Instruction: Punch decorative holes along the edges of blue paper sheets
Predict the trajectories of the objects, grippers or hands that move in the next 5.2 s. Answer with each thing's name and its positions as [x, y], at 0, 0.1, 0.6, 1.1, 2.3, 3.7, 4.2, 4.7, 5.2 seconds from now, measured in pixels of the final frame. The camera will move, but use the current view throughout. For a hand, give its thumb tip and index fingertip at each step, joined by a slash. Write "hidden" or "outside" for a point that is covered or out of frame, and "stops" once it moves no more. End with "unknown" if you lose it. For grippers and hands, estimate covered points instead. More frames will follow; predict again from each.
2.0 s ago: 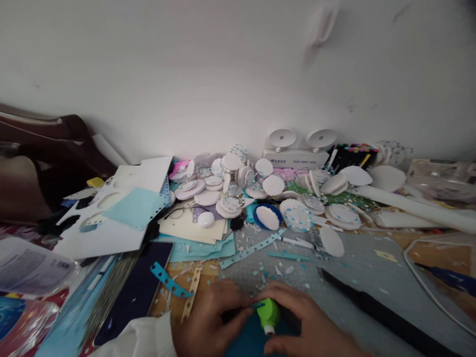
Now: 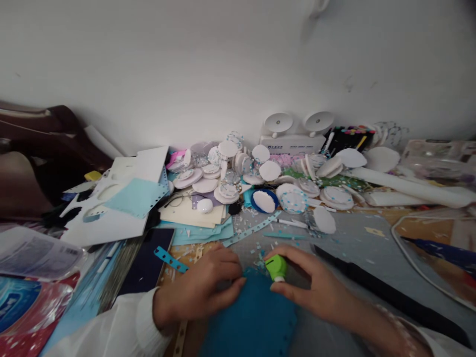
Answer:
green craft hole punch: [276, 268] [276, 270] [269, 274] [268, 277] [269, 270] [257, 291] [248, 283] [251, 290] [254, 297]
teal tweezers: [286, 236] [286, 236] [286, 236] [286, 236] [286, 236] [286, 236] [277, 237] [290, 255] [287, 272]
left hand: [246, 279]/[233, 296] [244, 278]/[233, 295] [245, 277]/[240, 291] [247, 275]/[246, 287] [279, 296]/[263, 275] [257, 300]/[260, 280] [247, 291]/[253, 271] [255, 302]/[256, 276] [256, 305]/[260, 281]
right hand: [270, 286]/[265, 259] [269, 287]/[265, 263] [265, 291]/[259, 272] [264, 295]/[259, 273] [272, 280]/[271, 278] [282, 284]/[267, 281] [285, 236]/[278, 240] [302, 251]/[296, 251] [282, 277]/[284, 271]

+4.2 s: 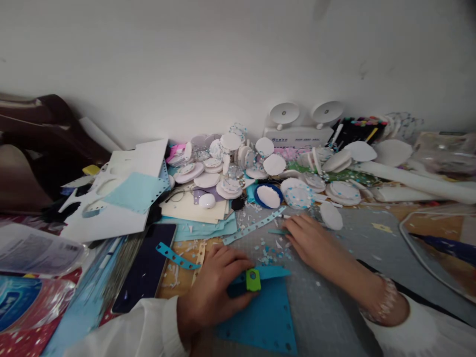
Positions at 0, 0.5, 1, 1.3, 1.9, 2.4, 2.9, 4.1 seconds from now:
green craft hole punch: [253, 281] [256, 288] [259, 295] [261, 298] [263, 300] [260, 304] [261, 307] [256, 289]
blue paper sheet: [259, 311] [259, 319] [261, 326] [262, 329] [263, 332] [263, 333] [267, 332] [269, 318]
teal tweezers: [281, 233] [298, 253] [295, 270] [294, 273] [295, 269] [293, 265] [308, 240] [319, 238]
left hand: [252, 288]/[258, 269] [260, 300]/[262, 274] [262, 303]/[266, 279] [263, 304]/[267, 281] [267, 315]/[270, 283] [266, 321]/[268, 290] [263, 321]/[270, 291] [269, 313]/[259, 280]
right hand: [289, 232]/[282, 236] [312, 250]/[305, 249] [288, 276]/[291, 270] [286, 276]/[291, 273] [286, 270]/[291, 274] [290, 260]/[294, 264] [303, 240]/[305, 243] [316, 244]/[317, 239]

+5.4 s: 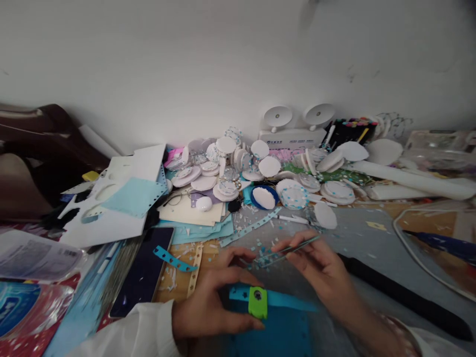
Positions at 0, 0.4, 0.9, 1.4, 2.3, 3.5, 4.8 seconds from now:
green craft hole punch: [257, 302] [254, 296] [247, 279] [269, 271] [296, 280] [286, 276] [273, 279]
blue paper sheet: [271, 327] [267, 323] [260, 324] [255, 315] [288, 323] [281, 322] [258, 324]
teal tweezers: [292, 249] [306, 229] [296, 227] stops
left hand: [265, 338]/[265, 292] [260, 323]/[263, 288] [252, 282]/[252, 275] [245, 265]/[251, 273] [258, 269]/[272, 248] [273, 279]/[273, 283] [287, 318]/[267, 286]
right hand: [287, 251]/[291, 250] [300, 232]/[299, 229] [256, 304]/[245, 266] [268, 290]/[261, 260] [294, 298]/[286, 272] [286, 297]/[276, 266] [275, 292]/[260, 274]

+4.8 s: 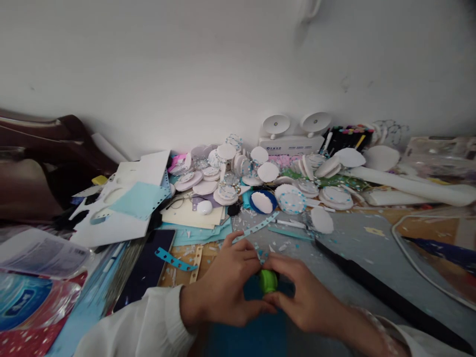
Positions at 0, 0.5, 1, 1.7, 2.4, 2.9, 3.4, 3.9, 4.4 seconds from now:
green craft hole punch: [269, 282] [271, 276] [278, 277] [276, 275] [281, 248] [276, 283] [278, 281] [280, 281] [280, 285]
blue paper sheet: [253, 325] [251, 321] [248, 318] [247, 324] [242, 317] [236, 322] [237, 315] [240, 320] [241, 328]
left hand: [280, 318]/[262, 287] [261, 292]/[253, 285] [258, 286]/[256, 278] [283, 308]/[269, 278] [245, 281]/[249, 280] [237, 288]/[246, 275] [242, 283]/[264, 282] [245, 280]/[264, 278] [250, 285]/[271, 280]
right hand: [270, 294]/[257, 276] [268, 290]/[261, 272] [275, 291]/[267, 271] [274, 288]/[270, 282] [280, 253]/[268, 241] [273, 304]/[263, 278] [272, 303]/[264, 273] [273, 303]/[266, 275] [276, 302]/[267, 281]

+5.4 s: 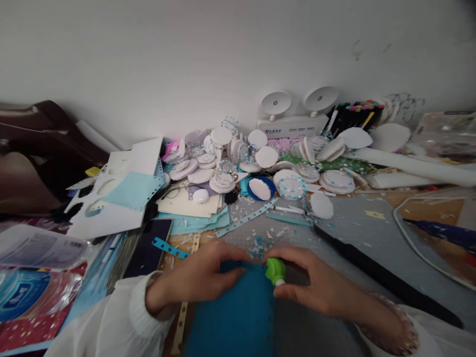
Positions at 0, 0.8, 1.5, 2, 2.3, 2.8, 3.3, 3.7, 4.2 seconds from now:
green craft hole punch: [275, 271] [278, 264] [271, 262] [271, 265] [273, 255] [255, 268] [245, 260] [247, 264] [256, 286]
blue paper sheet: [234, 311] [239, 317] [241, 314] [235, 318] [223, 316] [235, 310] stops
teal tweezers: [291, 218] [291, 218] [291, 218] [291, 218] [291, 218] [291, 218] [281, 222] [309, 239] [293, 272]
left hand: [243, 271]/[262, 268] [288, 293]/[267, 263] [249, 267]/[250, 272] [245, 281]/[238, 292] [248, 284]/[247, 266] [260, 284]/[262, 256] [253, 274]/[251, 247] [255, 276]/[253, 249] [267, 303]/[262, 274]
right hand: [272, 290]/[262, 266] [279, 277]/[272, 270] [265, 274]/[260, 256] [269, 278]/[267, 262] [273, 264]/[276, 250] [281, 264]/[273, 257] [288, 224]/[282, 224] [293, 237]/[294, 239] [274, 270]/[269, 281]

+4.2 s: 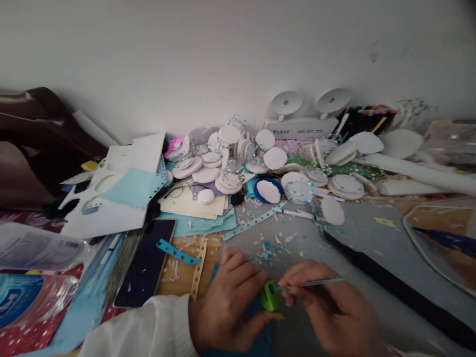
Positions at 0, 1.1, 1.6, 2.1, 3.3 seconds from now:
green craft hole punch: [270, 296] hidden [232, 239] stops
blue paper sheet: [249, 332] [238, 349] outside [271, 343] outside
teal tweezers: [312, 283] [318, 233] stops
left hand: [283, 316]/[277, 283] [242, 283]/[249, 260] [258, 314]/[262, 304] [256, 320]/[260, 303] outside/[263, 302]
right hand: [293, 281]/[290, 293] [275, 299]/[265, 302] [299, 322]/[276, 310] [305, 332]/[277, 309] [293, 341]/[264, 315]

